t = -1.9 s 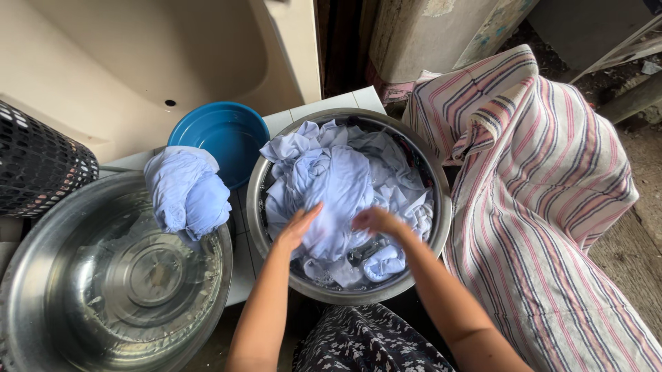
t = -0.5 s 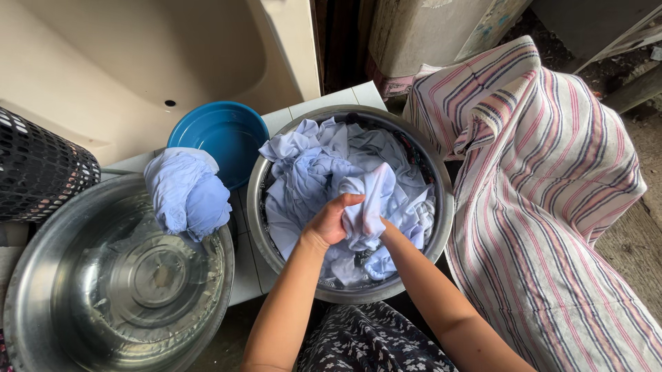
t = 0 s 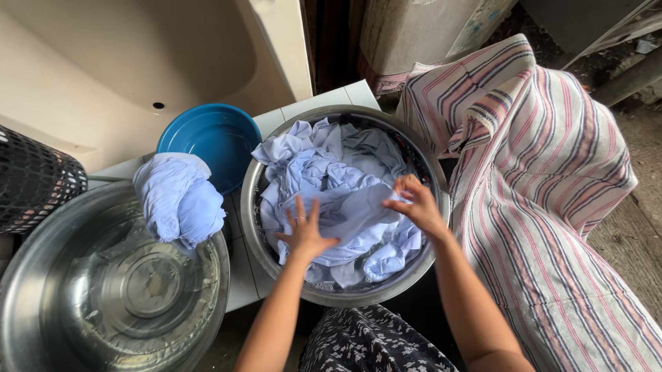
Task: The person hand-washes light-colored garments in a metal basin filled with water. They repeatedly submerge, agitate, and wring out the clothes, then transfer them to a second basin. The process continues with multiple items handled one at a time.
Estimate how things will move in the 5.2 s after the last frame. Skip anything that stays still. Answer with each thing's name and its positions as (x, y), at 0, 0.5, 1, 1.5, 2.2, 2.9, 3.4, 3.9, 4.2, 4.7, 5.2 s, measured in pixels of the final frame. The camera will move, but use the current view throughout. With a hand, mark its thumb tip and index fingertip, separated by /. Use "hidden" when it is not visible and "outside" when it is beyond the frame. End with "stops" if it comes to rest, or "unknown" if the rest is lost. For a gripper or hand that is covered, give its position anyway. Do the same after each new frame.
light blue garment: (352, 215) (345, 212) (345, 225) (370, 182) (330, 200) (320, 206) (324, 221) (300, 243) (254, 244) (215, 243) (209, 243)
left hand: (336, 244)/(314, 200) (335, 249)/(320, 209) (345, 251)/(322, 209) (344, 209)/(322, 167) (293, 177)/(299, 147) (282, 189)/(298, 176) (308, 196)/(330, 205) (320, 212)/(308, 207) (229, 226)/(245, 224) (227, 250)/(198, 248) (231, 248)/(196, 246)
right hand: (384, 205)/(396, 193) (349, 251)/(334, 229) (339, 225)/(341, 213) (413, 135)/(415, 134) (357, 196)/(334, 197) (366, 183)/(333, 195) (308, 226)/(318, 219) (286, 281)/(287, 271) (245, 232)/(251, 228) (231, 243)/(221, 221) (241, 252)/(246, 244)

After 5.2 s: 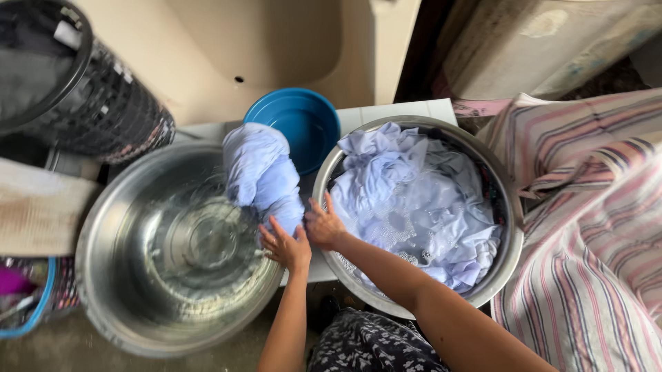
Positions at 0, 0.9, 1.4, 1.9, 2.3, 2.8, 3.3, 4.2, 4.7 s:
light blue garment: (282, 220) (296, 224) stops
pale blue-white garment: hidden (397, 231) (438, 196) (453, 191) (421, 194) (384, 211) (396, 214) (401, 223) (400, 236)
left hand: (300, 230)/(270, 219) (391, 248)/(388, 231) (412, 216)/(398, 179) (425, 158)/(426, 156) (404, 179)/(415, 135) (383, 243)/(372, 227) (395, 228)/(393, 219) (404, 212)/(407, 213) (389, 256)/(384, 223)
right hand: (307, 236)/(311, 229) (404, 253)/(401, 247) (493, 153)/(487, 169) (494, 177)/(495, 161) (454, 197)/(447, 185) (398, 240)/(387, 218) (403, 232)/(399, 219) (394, 229)/(416, 212) (406, 257)/(402, 228)

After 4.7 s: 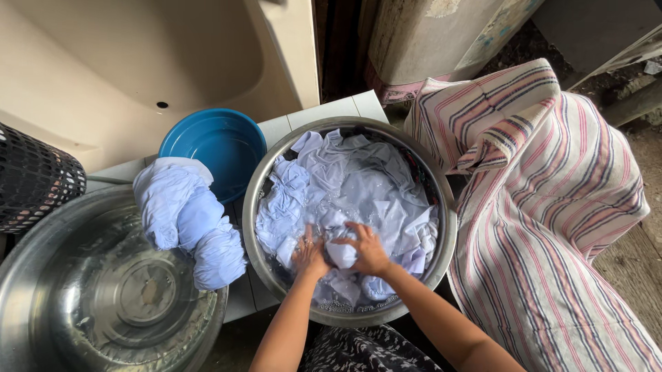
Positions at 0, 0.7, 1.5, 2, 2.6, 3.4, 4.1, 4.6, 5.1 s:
pale blue-white garment: (339, 246) (352, 223) (374, 228) (349, 221) (344, 228) (352, 233) (280, 216) (90, 194) (123, 191)
left hand: (334, 267)/(325, 234) (360, 261)/(314, 213) (353, 235)/(375, 197) (287, 209)/(310, 194) (298, 208)/(319, 194) (345, 196)/(351, 195) (271, 192)/(283, 190) (32, 241)/(30, 215) (160, 207)/(148, 197)
right hand: (346, 267)/(337, 239) (345, 211)/(347, 207) (379, 208)/(362, 207) (380, 212)/(361, 211) (397, 211)/(356, 220) (355, 256)/(357, 245) (280, 207)/(279, 206) (107, 136)/(119, 141) (150, 192)/(152, 183)

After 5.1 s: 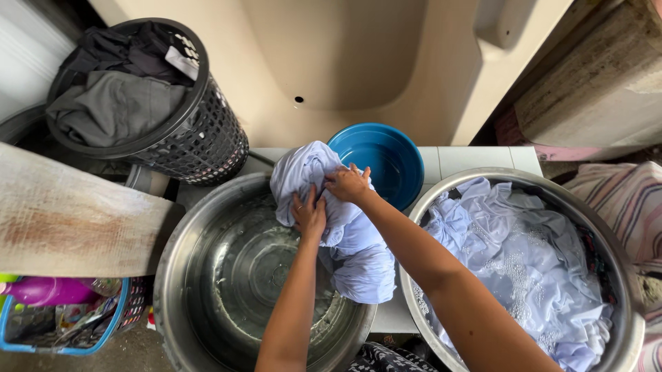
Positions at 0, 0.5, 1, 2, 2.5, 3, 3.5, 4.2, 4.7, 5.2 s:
pale blue-white garment: hidden hidden (497, 274) (571, 275) (534, 287) (552, 273) (504, 271) (534, 277) (611, 284) (598, 285)
left hand: (324, 200)/(313, 187) (436, 235)/(437, 212) (478, 286)/(479, 277) (504, 243)/(521, 246) (508, 255)/(524, 264) (530, 247)/(517, 227) (473, 303)/(471, 275) (524, 312)/(493, 246) (534, 263)/(528, 225) (654, 280)/outside
right hand: (328, 185)/(326, 177) (443, 213)/(442, 202) (505, 259)/(532, 242) (661, 253)/(646, 256) (547, 267)/(550, 270) (599, 255)/(597, 252) (502, 303)/(513, 271) (562, 262)/(562, 254) outside (546, 286)/(530, 260)

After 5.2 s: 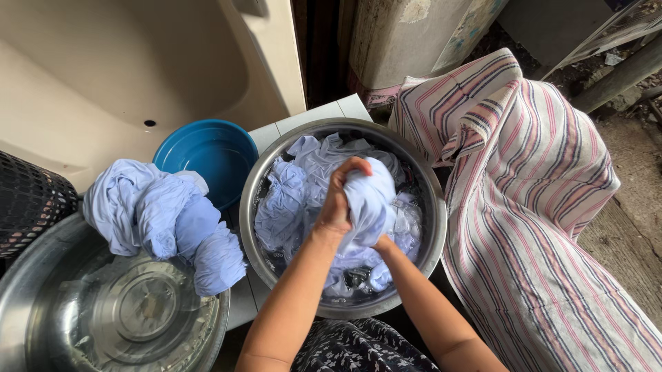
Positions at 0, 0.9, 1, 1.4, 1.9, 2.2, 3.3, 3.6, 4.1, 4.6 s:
pale blue-white garment: (368, 202) (314, 203) (323, 205) (340, 209) (328, 212) (318, 217) (109, 209) (113, 216) (117, 200) (117, 200)
lavender garment: hidden (315, 250) (315, 250) (315, 250) (315, 250) (315, 250) (315, 250) (315, 250) (315, 250) (321, 228)
left hand: (367, 183)/(367, 172) (281, 183)/(290, 170) (293, 178)/(303, 165) (325, 184)/(337, 172) (316, 197)/(327, 192) (324, 188)/(336, 186) (93, 249)/(98, 235) (130, 250)/(118, 244) (154, 260)/(137, 262) (281, 227)/(282, 218)
right hand: (351, 217)/(349, 200) (338, 243)/(336, 208) (351, 245)/(333, 219) (386, 194)/(343, 189) (341, 204)/(348, 196) (320, 241)/(325, 236) (105, 147)/(119, 152) (132, 211)/(118, 186) (167, 198)/(161, 179) (363, 197)/(365, 183)

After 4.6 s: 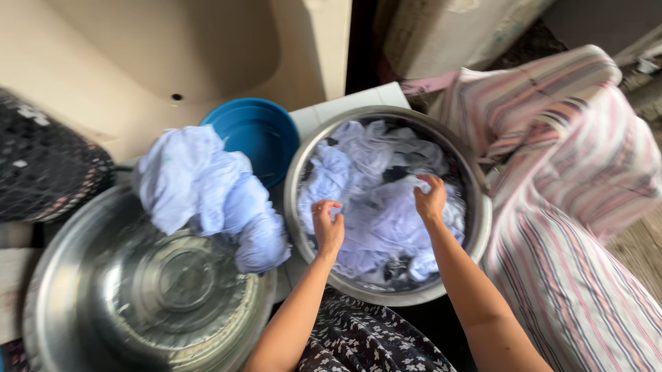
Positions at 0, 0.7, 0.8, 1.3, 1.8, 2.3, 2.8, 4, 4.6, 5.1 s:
lavender garment: (385, 219) (396, 238) (399, 235) (450, 206) (422, 221) (415, 208) (394, 219) (454, 200) (392, 209) (385, 219)
left hand: (336, 215)/(339, 206) (377, 239)/(370, 231) (388, 226)/(382, 221) (425, 164)/(425, 171) (385, 193)/(391, 198) (364, 197)/(358, 195) (356, 241)/(359, 229) (365, 181)/(368, 176) (368, 234)/(361, 218) (355, 238)/(352, 242)
right hand: (414, 190)/(417, 176) (387, 237)/(379, 221) (391, 228)/(385, 217) (443, 196)/(426, 193) (411, 189)/(415, 196) (437, 188)/(446, 186) (381, 239)/(382, 220) (451, 169)/(449, 158) (414, 223)/(410, 214) (395, 237)/(403, 232)

